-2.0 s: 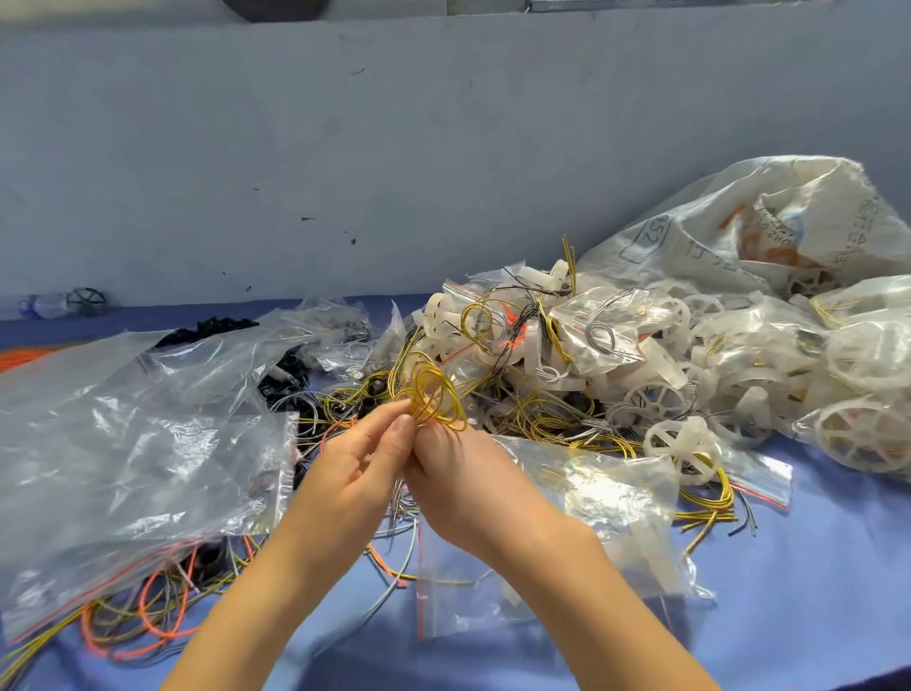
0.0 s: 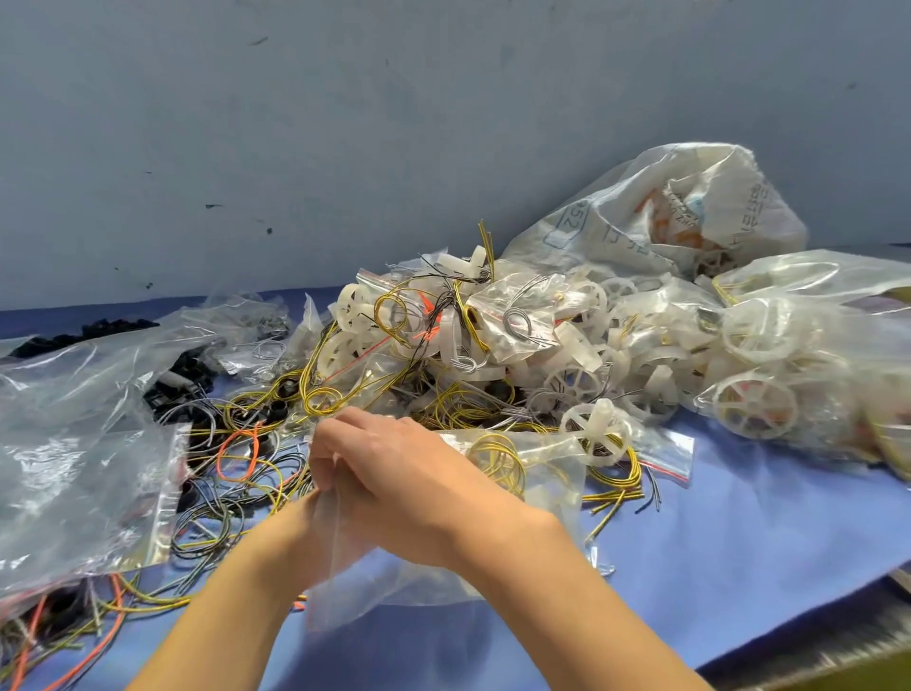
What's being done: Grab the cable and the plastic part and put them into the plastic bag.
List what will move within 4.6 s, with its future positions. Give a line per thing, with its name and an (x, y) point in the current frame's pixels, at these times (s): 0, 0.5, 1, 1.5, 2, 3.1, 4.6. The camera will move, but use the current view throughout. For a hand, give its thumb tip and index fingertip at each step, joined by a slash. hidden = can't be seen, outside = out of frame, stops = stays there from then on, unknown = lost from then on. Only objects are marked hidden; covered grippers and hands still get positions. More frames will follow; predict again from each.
large clear zip bag with white plastic parts: (448, 534) (451, 525) (453, 516) (439, 523) stops
coiled gray cable: hidden hidden hidden (509, 410) (454, 355) (368, 377) (352, 508)
right hand: (335, 479)/(312, 474) (448, 372)/(429, 347) (519, 409)/(500, 395) (516, 413)/(497, 395) (461, 342)/(434, 330) (415, 403)/(405, 396) (472, 386)/(443, 376)

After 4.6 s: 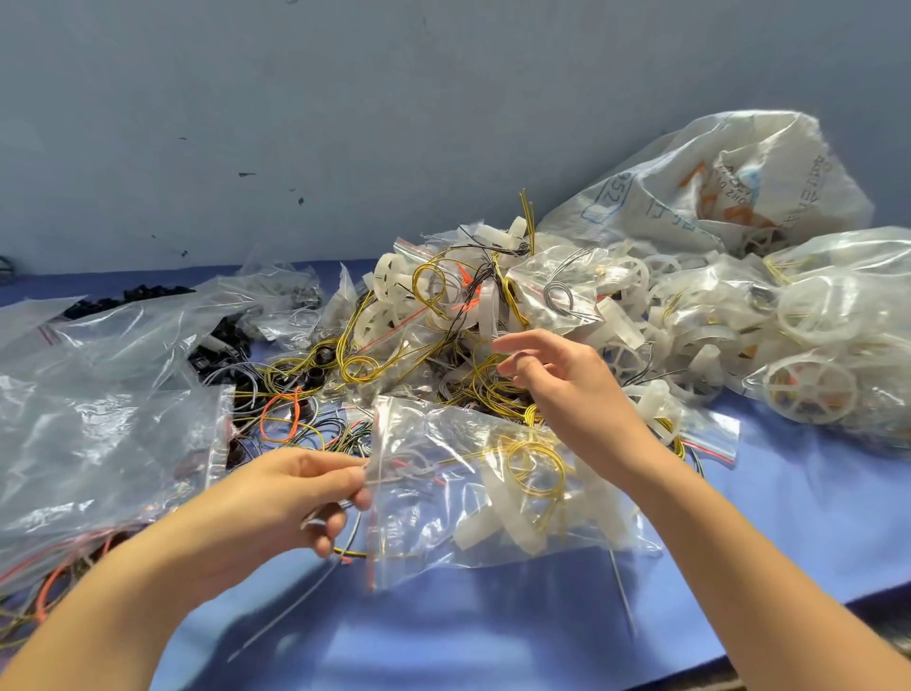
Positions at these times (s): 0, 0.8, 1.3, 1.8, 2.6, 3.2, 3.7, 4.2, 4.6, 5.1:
large clear zip bag with white plastic parts: (498, 492) (509, 494) (479, 483) stops
coiled gray cable: (399, 470) (500, 459) hidden hidden hidden hidden hidden hidden hidden hidden
coiled black cable: (481, 279) (481, 279) (481, 279) (482, 281) (460, 297) (468, 299) (437, 279) (427, 313) (420, 314) (403, 260)
left hand: (372, 480)/(386, 495) (493, 482)/(507, 468) (358, 394)/(383, 402) (328, 354)/(351, 355) (319, 351)/(342, 353) (321, 344)/(345, 341) (400, 291)/(397, 236) (370, 317)/(381, 330) (347, 316)/(362, 322) (405, 312)/(447, 307)
right hand: (520, 355)/(490, 344) (544, 349)/(514, 341) (502, 316)/(489, 303) (493, 318)/(497, 314) (497, 321)/(462, 274) (475, 304)/(461, 288) (419, 287)/(428, 302) (437, 299)/(414, 294) (465, 348)/(439, 357) (399, 307)/(365, 297)

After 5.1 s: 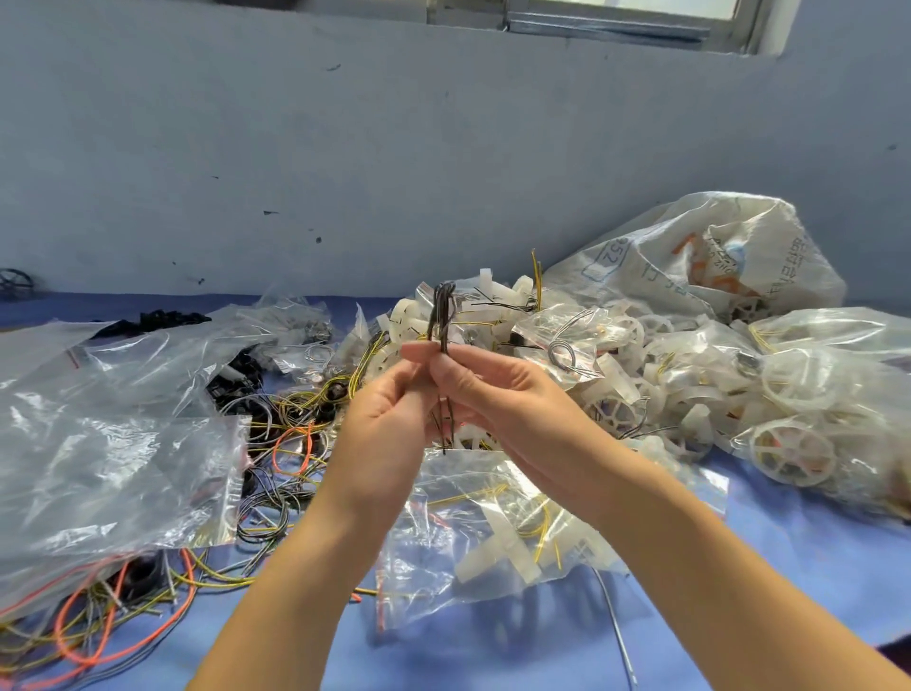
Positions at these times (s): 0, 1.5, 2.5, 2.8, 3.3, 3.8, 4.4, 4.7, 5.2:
small black plastic ring: hidden hidden hidden hidden hidden hidden (366, 476) (402, 531) (496, 515)
left hand: (435, 365)/(472, 363) (472, 503)/(492, 518) (335, 442)/(349, 427) (313, 458)/(320, 438) (344, 427)/(341, 400) (346, 410)/(353, 399) (357, 462)/(370, 474) (412, 511)/(422, 511) (503, 500)/(504, 484)
right hand: (436, 364)/(403, 351) (421, 439)/(432, 458) (516, 409)/(494, 399) (458, 444)/(435, 442) (457, 454)/(432, 455) (566, 394)/(553, 365) (591, 421)/(570, 393) (592, 425)/(569, 403) (595, 421)/(574, 401)

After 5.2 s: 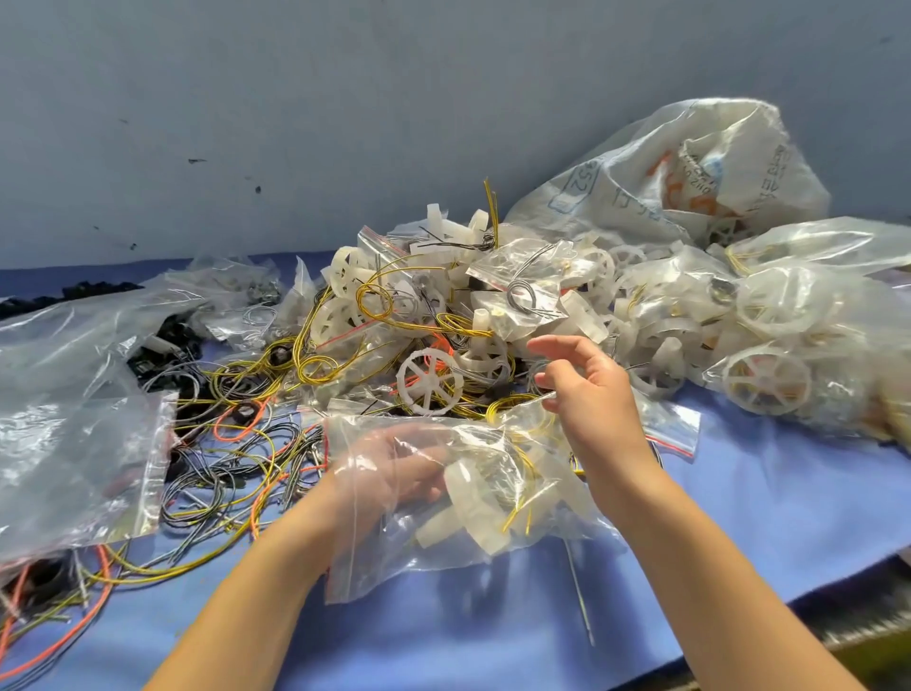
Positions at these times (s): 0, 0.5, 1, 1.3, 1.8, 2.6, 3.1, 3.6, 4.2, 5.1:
large clear zip bag with white plastic parts: (463, 496) (456, 498) (433, 513) stops
small zip bag of metal parts: (356, 403) (356, 403) (356, 403) (356, 403) (357, 399) (327, 386) (366, 382) (309, 358) (344, 374) (342, 447)
left hand: (455, 459)/(458, 441) (432, 476)/(435, 455) (263, 434)/(284, 418) (291, 407)/(306, 378) (334, 391)/(337, 391) (267, 347)/(295, 339) (352, 430)/(365, 414) (331, 396)/(359, 397) (331, 394)/(362, 405) (352, 454)/(374, 429)
right hand: (553, 365)/(527, 345) (526, 357)/(498, 342) (417, 396)/(394, 392) (419, 381)/(388, 375) (453, 367)/(425, 349) (327, 388)/(318, 367) (365, 375)/(365, 386) (332, 396)/(320, 352) (356, 401)/(356, 368) (337, 433)/(338, 424)

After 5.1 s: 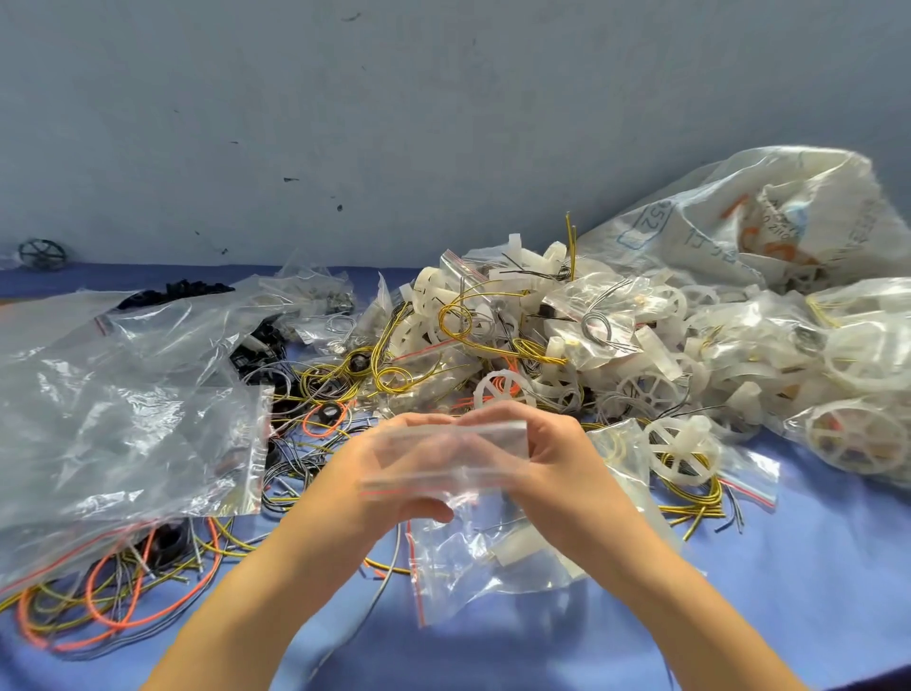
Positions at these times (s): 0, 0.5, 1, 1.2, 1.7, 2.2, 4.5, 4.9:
small zip bag of metal parts: (447, 453) (453, 446) (460, 439) (460, 431) (458, 431) (471, 432) (492, 492) hidden
left hand: (467, 460)/(478, 440) (453, 433)/(465, 435) (477, 462)/(473, 428) (458, 437)/(470, 426) (455, 428)/(470, 423) (448, 437)/(459, 429) (502, 475)/(519, 474) (420, 458)/(436, 484)
right hand: (450, 440)/(449, 431) (455, 441)/(456, 426) (472, 442)/(467, 437) (463, 442)/(461, 427) (461, 447)/(463, 422) (468, 453)/(460, 421) (477, 404)/(457, 405) (417, 420)/(461, 453)

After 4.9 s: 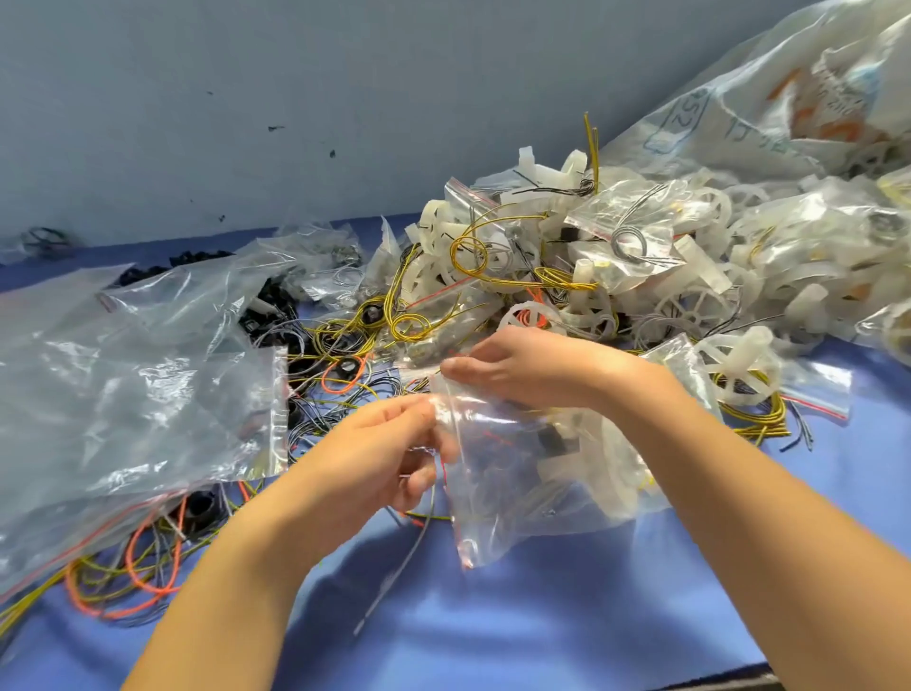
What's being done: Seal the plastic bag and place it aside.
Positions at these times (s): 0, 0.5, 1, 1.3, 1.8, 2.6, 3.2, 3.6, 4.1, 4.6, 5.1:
large clear zip bag with white plastic parts: (555, 459) (551, 389) (536, 235) (535, 244) (526, 282) (547, 402) (557, 412) (549, 415) (538, 424) (523, 425) (532, 435)
left hand: (445, 403)/(465, 429) (445, 444)/(452, 462) (387, 129)/(381, 40) (360, 148)/(330, 64) (333, 154)/(298, 73) (420, 249)/(440, 256) (452, 245)/(462, 256) (459, 261)/(459, 262) (480, 270)/(471, 277) (457, 269)/(460, 259) (483, 268)/(491, 272)
right hand: (438, 364)/(489, 395) (487, 256)/(487, 279) (676, 49)/(664, 84) (688, 72)/(667, 101) (712, 93)/(661, 122) (590, 178)/(570, 167) (480, 255)/(477, 255) (495, 253)/(488, 253) (502, 258)/(497, 258) (503, 260)/(495, 260) (490, 264)/(481, 266)

